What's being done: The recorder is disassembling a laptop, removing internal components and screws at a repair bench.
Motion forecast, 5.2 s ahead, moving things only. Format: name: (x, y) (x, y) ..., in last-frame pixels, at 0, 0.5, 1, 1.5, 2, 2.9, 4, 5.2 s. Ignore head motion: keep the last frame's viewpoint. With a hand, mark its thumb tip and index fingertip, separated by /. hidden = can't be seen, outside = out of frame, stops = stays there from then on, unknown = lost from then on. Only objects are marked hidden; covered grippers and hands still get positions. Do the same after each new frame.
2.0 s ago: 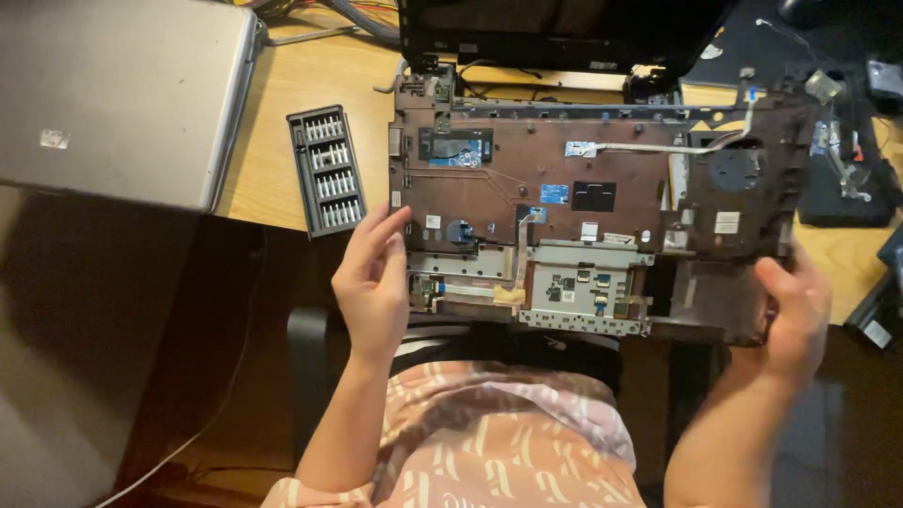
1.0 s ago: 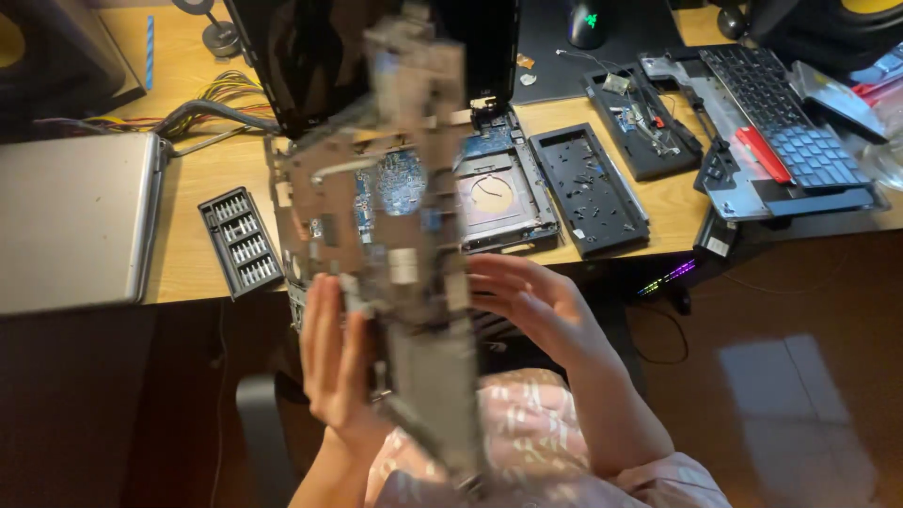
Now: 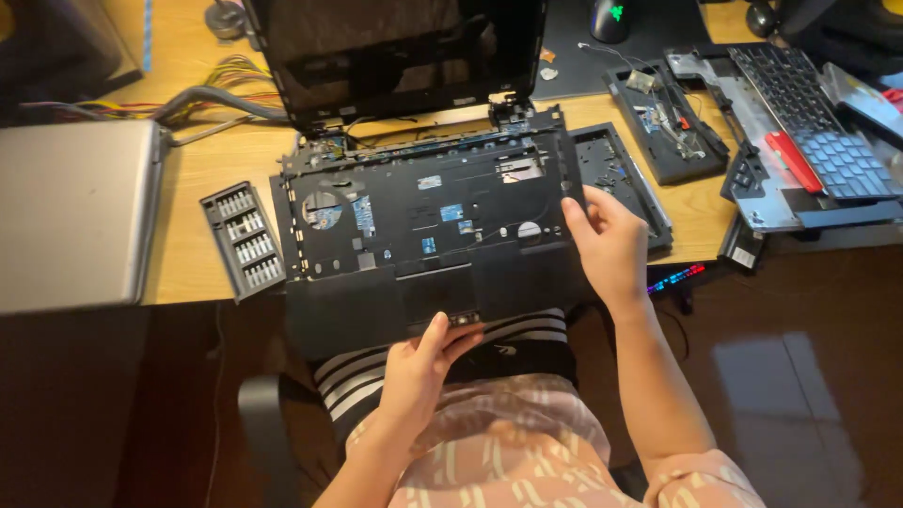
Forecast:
black laptop palmrest cover: (430, 243) (428, 197) (389, 181) stops
blue circuit board with ribbon cable: hidden (667, 51) (667, 51) (667, 51) hidden hidden hidden (502, 153)
left hand: (436, 316)/(458, 315) (425, 280)/(451, 297) (448, 305)/(463, 314) (521, 327)/(530, 327) (532, 263)/(543, 258) (504, 214)/(514, 198) (502, 214)/(512, 199) (476, 175)/(476, 144)
right hand: (568, 201)/(571, 189) (546, 160)/(561, 153) (667, 75)/(670, 73) (660, 97)/(663, 72) (659, 88)/(655, 65) (676, 67)/(673, 56) (668, 78)/(653, 48) (486, 172)/(491, 152)

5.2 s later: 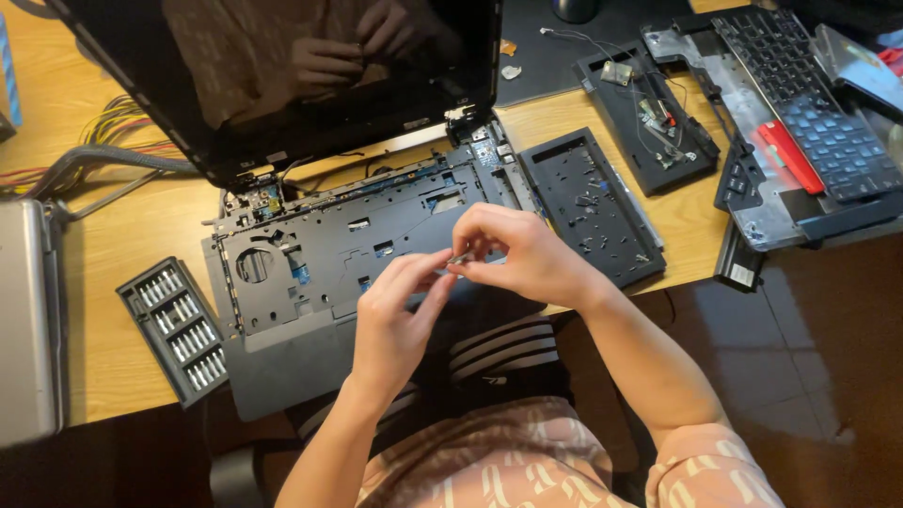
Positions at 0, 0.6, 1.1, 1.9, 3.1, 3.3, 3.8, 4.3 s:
small narrow blue circuit board: (457, 262) (384, 266) (393, 279) (360, 322) (458, 367) (455, 371) (433, 364) (393, 340)
blue circuit board with ribbon cable: (477, 254) (460, 263) (425, 272) stops
yellow-handled screwdriver: hidden hidden hidden hidden (551, 252) (566, 374) (512, 367) (472, 362)
left hand: (452, 281)/(448, 249) (385, 286)/(387, 261) (391, 284)/(398, 274) (348, 320)/(353, 302) (455, 367)/(460, 360) (449, 373)/(450, 364) (423, 370)/(423, 360) (381, 347)/(381, 336)
right hand: (462, 271)/(465, 252) (466, 264)/(458, 249) (623, 208)/(621, 203) (558, 229)/(553, 218) (618, 303)/(634, 307) (634, 352)/(645, 346) (465, 365)/(452, 346) (451, 379)/(438, 351)

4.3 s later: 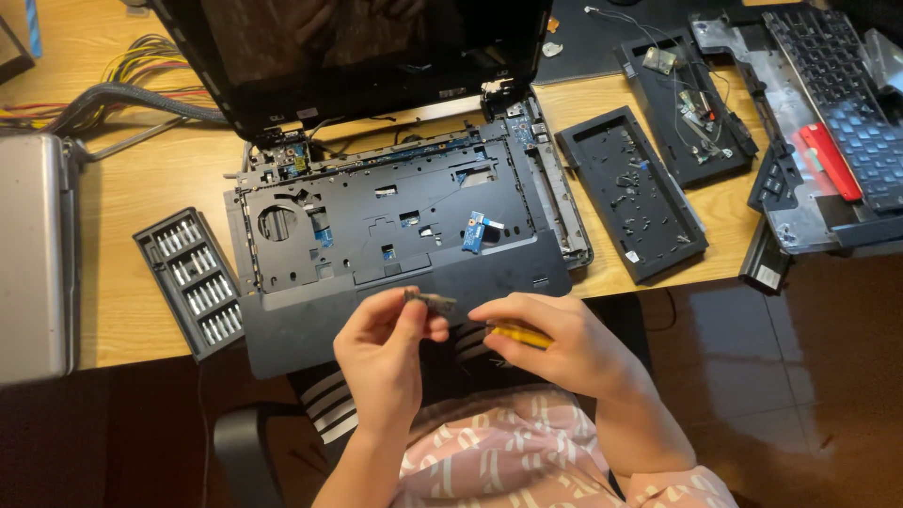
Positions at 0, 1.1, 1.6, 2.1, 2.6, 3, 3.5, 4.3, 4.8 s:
small narrow blue circuit board: (432, 301) (428, 244) (433, 240) (438, 245) (440, 246) (438, 249) (439, 251) (485, 257) (498, 247)
yellow-handled screwdriver: (514, 333) hidden (566, 304) (533, 308) (533, 311) (535, 309) (519, 323) (541, 294) (563, 254)
left hand: (419, 307)/(419, 296) (398, 250)/(422, 233) (402, 255)/(426, 215) (413, 261)/(434, 215) (414, 262)/(435, 218) (411, 263)/(434, 222) (410, 264)/(435, 222) (471, 260)/(481, 257) (478, 244)/(490, 230)
right hand: (489, 347)/(479, 318) (529, 295)/(516, 287) (537, 300)/(526, 274) (499, 282)/(492, 274) (500, 282)/(492, 273) (503, 281)/(495, 275) (488, 292)/(482, 283) (497, 279)/(499, 249) (519, 252)/(510, 259)

